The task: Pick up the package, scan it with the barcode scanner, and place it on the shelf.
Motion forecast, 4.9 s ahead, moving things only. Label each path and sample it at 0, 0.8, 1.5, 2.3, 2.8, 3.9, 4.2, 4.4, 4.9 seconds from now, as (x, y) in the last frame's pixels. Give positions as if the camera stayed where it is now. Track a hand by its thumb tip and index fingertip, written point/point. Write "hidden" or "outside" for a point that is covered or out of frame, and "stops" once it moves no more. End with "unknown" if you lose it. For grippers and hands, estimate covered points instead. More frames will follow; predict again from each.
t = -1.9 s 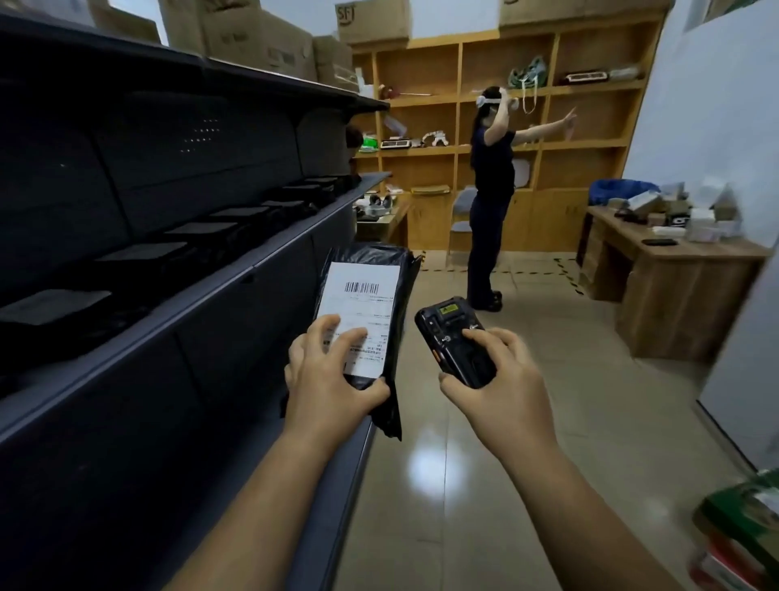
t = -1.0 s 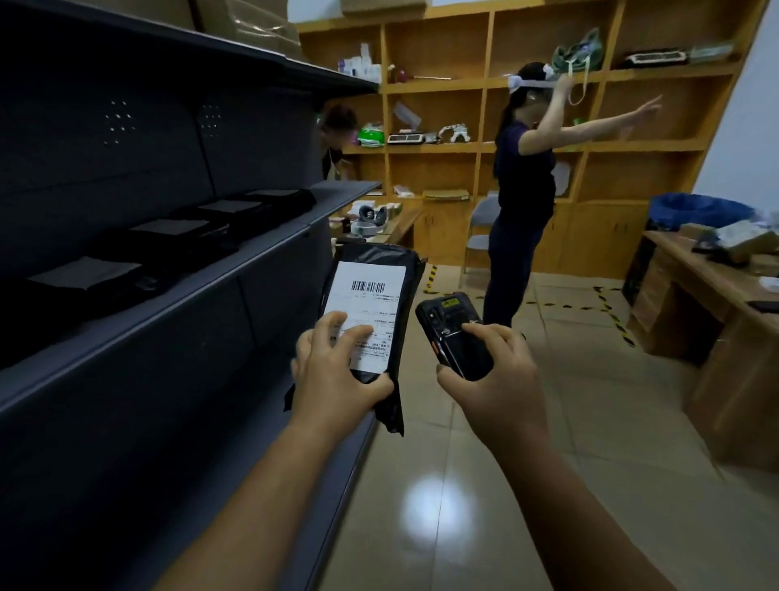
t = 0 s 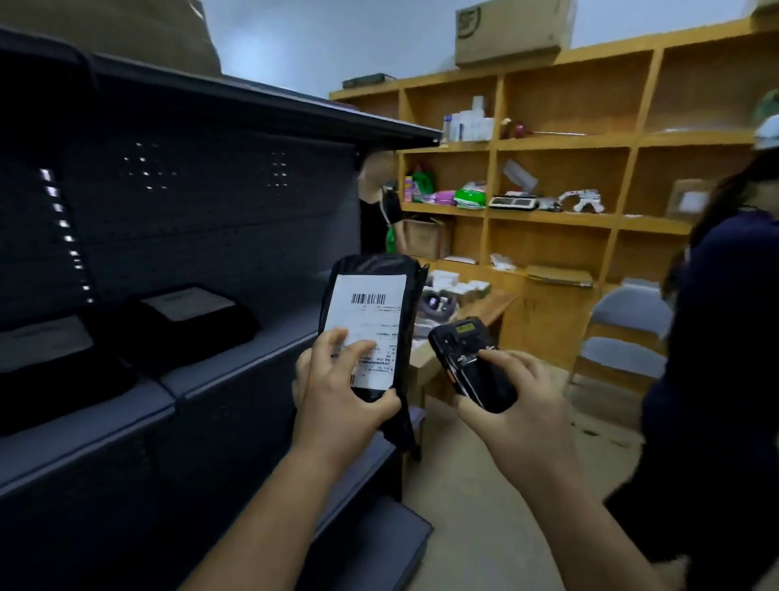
black handheld barcode scanner: (471, 362) (373, 274) (368, 271) (375, 288) (165, 550) hidden hidden hidden hidden
black plastic package with white label: (369, 338) (312, 266) (322, 273) (329, 264) hidden hidden hidden hidden hidden
left hand: (394, 394)/(376, 350) (336, 275)/(304, 264) (340, 285)/(306, 279) (341, 296)/(309, 285) outside unknown
right hand: (460, 402)/(476, 354) (375, 295)/(375, 270) (370, 288)/(366, 266) (378, 307)/(373, 283) outside/(156, 537) unknown

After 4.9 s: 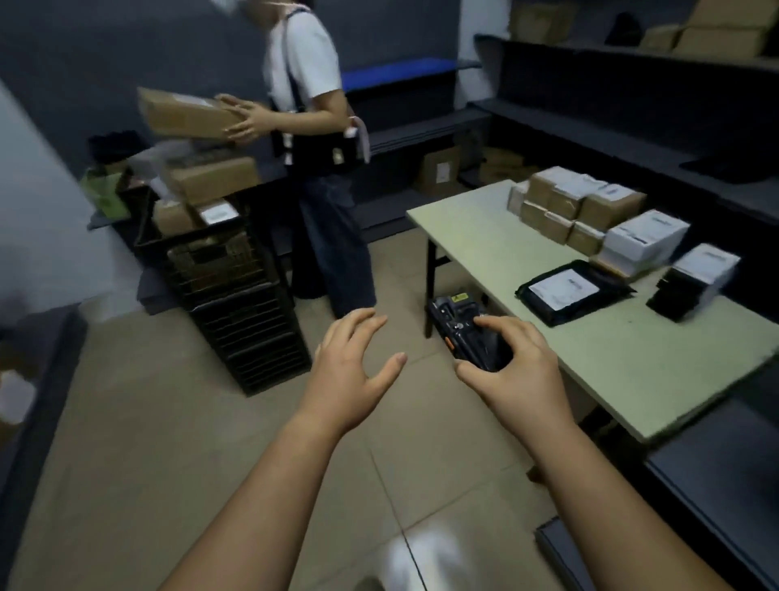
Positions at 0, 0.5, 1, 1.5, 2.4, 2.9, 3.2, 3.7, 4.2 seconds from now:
black handheld barcode scanner: (467, 331) (620, 285) (618, 292) (608, 297) (676, 131) (690, 37) (681, 37) (706, 19) (697, 36)
wider black plastic package with white label: (570, 291) (570, 291) (569, 289) (568, 297) (644, 128) (686, 21) (683, 15) outside (683, 3)
left hand: (402, 352)/(385, 317) (564, 269)/(565, 256) (570, 305)/(570, 288) (572, 309)/(573, 292) (627, 155)/(631, 128) (656, 74)/(659, 36) (656, 68)/(657, 32) (689, 43)/(690, 3) (660, 59)/(660, 21)
right hand: (458, 365)/(472, 319) (599, 300)/(629, 283) (601, 298)/(629, 293) (590, 301)/(617, 298) (651, 148)/(690, 125) (657, 66)/(702, 30) (653, 62)/(692, 28) (681, 43)/(724, 7) (672, 60)/(716, 21)

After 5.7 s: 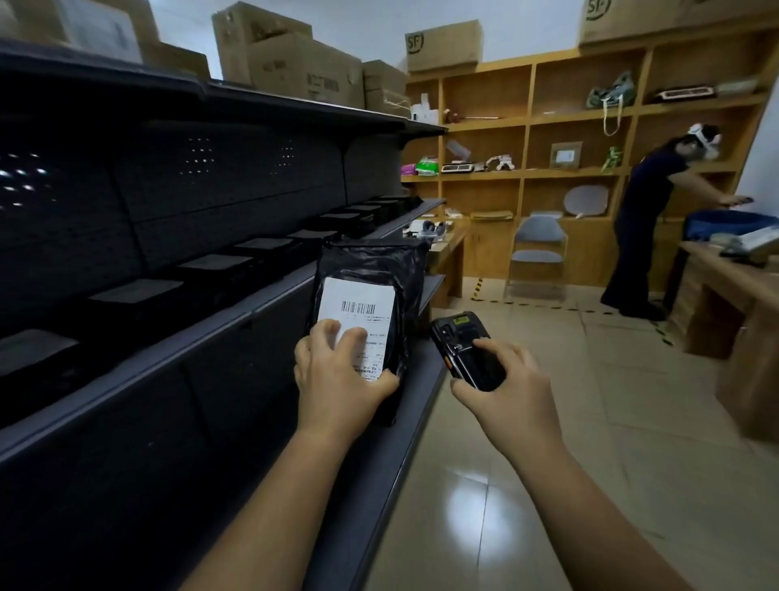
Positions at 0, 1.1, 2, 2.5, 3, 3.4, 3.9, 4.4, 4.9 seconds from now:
black handheld barcode scanner: (467, 351) (524, 217) (486, 192) (458, 185) (447, 186) (445, 188) (444, 188) (444, 188) (449, 221)
wider black plastic package with white label: (364, 325) (491, 211) (468, 186) (445, 177) (436, 186) (442, 183) (432, 186) (448, 180) hidden
left hand: (390, 373)/(367, 338) (498, 227)/(488, 218) (470, 199)/(459, 194) (446, 185)/(435, 182) (433, 192)/(422, 193) (439, 193)/(429, 193) (429, 195)/(419, 194) (449, 191)/(437, 188) (467, 230)/(457, 229)
right hand: (457, 382)/(471, 339) (518, 226)/(526, 214) (486, 200)/(486, 191) (459, 192)/(458, 184) (450, 192)/(447, 184) (448, 194)/(444, 186) (447, 193)/(443, 186) (449, 195)/(443, 187) (457, 230)/(446, 220)

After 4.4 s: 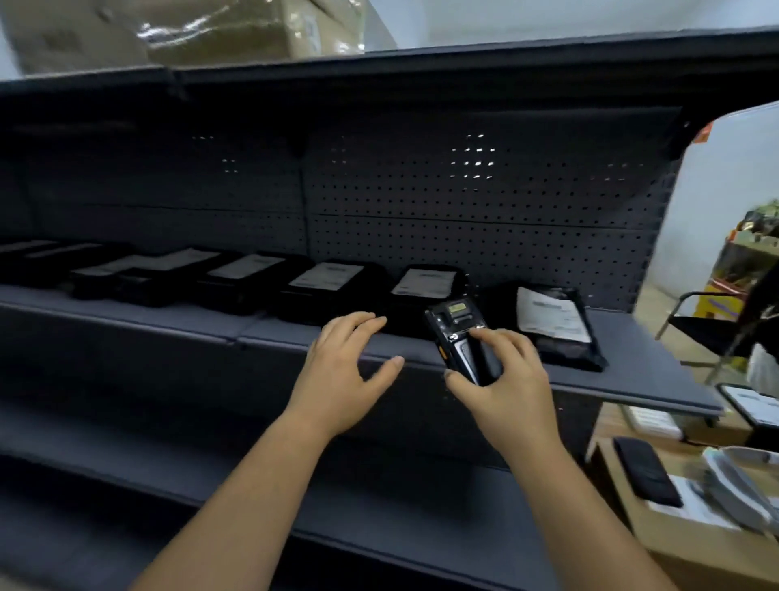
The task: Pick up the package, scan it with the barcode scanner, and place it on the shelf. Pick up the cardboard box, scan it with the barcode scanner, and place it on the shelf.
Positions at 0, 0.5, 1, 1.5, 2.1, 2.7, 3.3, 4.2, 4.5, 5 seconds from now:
black handheld barcode scanner: (464, 340) outside outside outside outside outside outside outside outside outside
left hand: (399, 355)/(385, 317) outside outside outside outside outside outside outside outside outside
right hand: (447, 376)/(465, 331) outside outside outside outside outside outside outside outside outside

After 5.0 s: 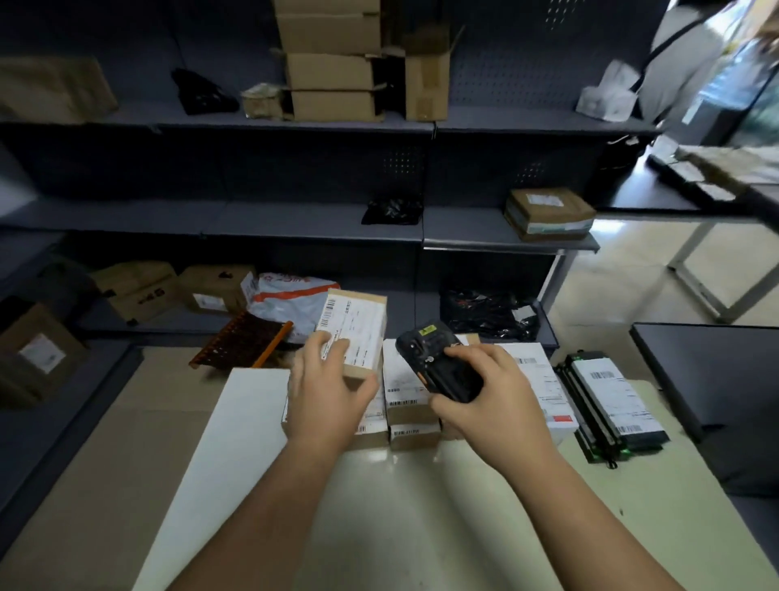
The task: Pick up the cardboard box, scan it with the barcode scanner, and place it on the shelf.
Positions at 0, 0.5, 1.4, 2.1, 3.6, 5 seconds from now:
black handheld barcode scanner: (438, 362) (513, 298) (526, 318) (548, 333) hidden outside
small brown cardboard box with white label: (351, 335) (356, 226) (332, 241) (340, 264) outside outside
left hand: (372, 373)/(346, 345) (383, 299)/(347, 249) (340, 321)/(317, 273) (347, 349)/(328, 302) unknown
right hand: (433, 400)/(442, 351) (514, 353)/(519, 268) (535, 386)/(509, 282) (556, 395)/(533, 298) unknown

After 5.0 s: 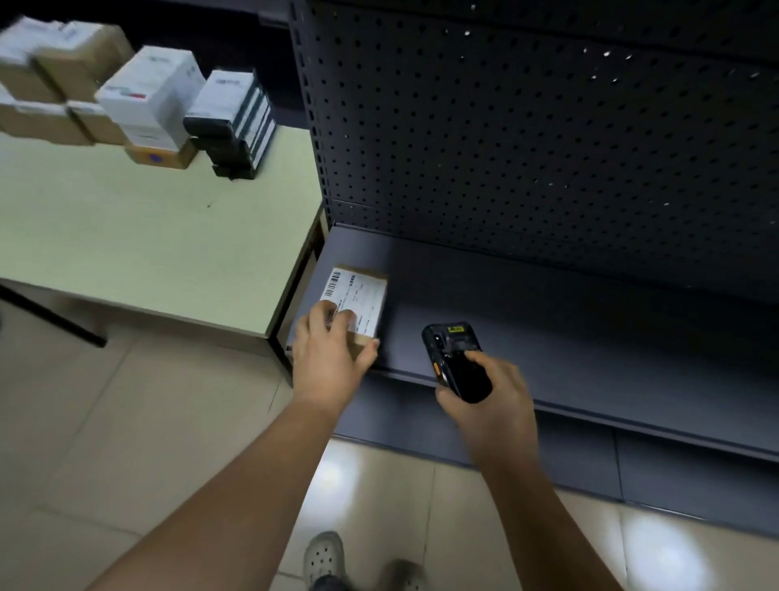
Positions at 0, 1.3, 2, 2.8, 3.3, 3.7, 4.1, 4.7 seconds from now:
black handheld barcode scanner: (458, 361) (214, 324) outside outside outside outside outside outside
small brown cardboard box with white label: (352, 310) (356, 257) (356, 257) hidden hidden hidden hidden hidden
left hand: (369, 343)/(348, 324) (89, 366)/(98, 312) outside outside outside outside outside outside
right hand: (443, 389)/(463, 354) (195, 386)/(227, 307) outside outside outside outside outside outside

